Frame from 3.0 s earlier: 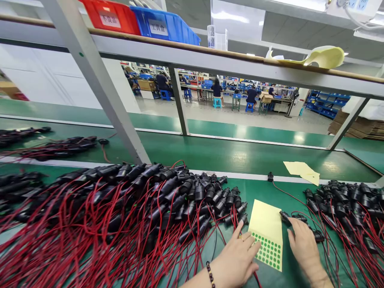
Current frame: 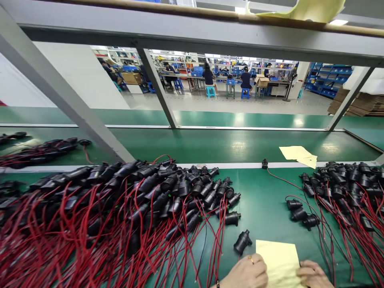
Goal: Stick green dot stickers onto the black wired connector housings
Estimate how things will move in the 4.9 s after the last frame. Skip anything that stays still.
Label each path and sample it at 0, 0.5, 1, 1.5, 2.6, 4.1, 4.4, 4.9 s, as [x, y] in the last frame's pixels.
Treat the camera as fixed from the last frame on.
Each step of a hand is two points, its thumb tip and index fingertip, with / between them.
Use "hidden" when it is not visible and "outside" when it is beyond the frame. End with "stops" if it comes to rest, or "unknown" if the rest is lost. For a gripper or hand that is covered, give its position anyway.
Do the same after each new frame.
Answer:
yellow sheet of green dot stickers: [278, 266] [281, 246] [281, 240] [281, 241] [280, 235] [280, 234] [279, 234] [278, 237]
left hand: [265, 284]/outside [269, 266]/[276, 256] [264, 255]/[266, 261] [262, 250]/[262, 253] [260, 254]/[261, 223] outside/[283, 257] outside/[278, 259] outside/[258, 245]

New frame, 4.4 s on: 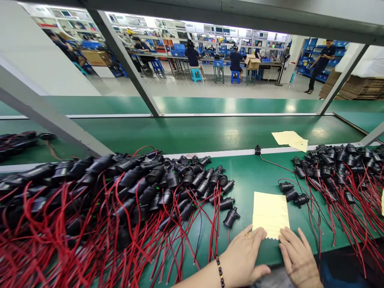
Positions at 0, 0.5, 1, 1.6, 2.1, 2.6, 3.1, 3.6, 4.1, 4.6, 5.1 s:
yellow sheet of green dot stickers: [271, 215] [269, 218] [274, 219] [254, 221] stops
black wired connector housing: [231, 218] [231, 218] [231, 218] [231, 218] [233, 215] [232, 224] [229, 234] [232, 237] [229, 236] stops
left hand: [269, 278]/[270, 237] [253, 271]/[252, 227] [244, 256]/[238, 219] [254, 258]/[259, 250] [229, 227]/[232, 210] [228, 237]/[228, 209] [235, 249]/[233, 229] [237, 249]/[234, 235] [230, 243]/[229, 235] stops
right hand: [282, 248]/[277, 239] [291, 231]/[293, 229] [294, 217]/[295, 222] [277, 213]/[279, 209] [256, 217]/[251, 221] [250, 216]/[245, 222] [247, 225]/[248, 229] [245, 232]/[247, 231] [230, 237]/[231, 242] [233, 238]/[234, 241] [232, 239]/[232, 242]

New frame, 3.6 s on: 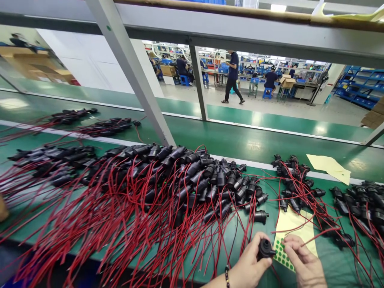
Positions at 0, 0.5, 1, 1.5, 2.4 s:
left hand: [273, 263]/[270, 247] [266, 254]/[265, 245] [265, 253]/[265, 244] stops
right hand: [286, 247]/[285, 247] [271, 246]/[269, 253] [270, 249]/[268, 253] [268, 250]/[266, 254] [270, 253]/[267, 250]

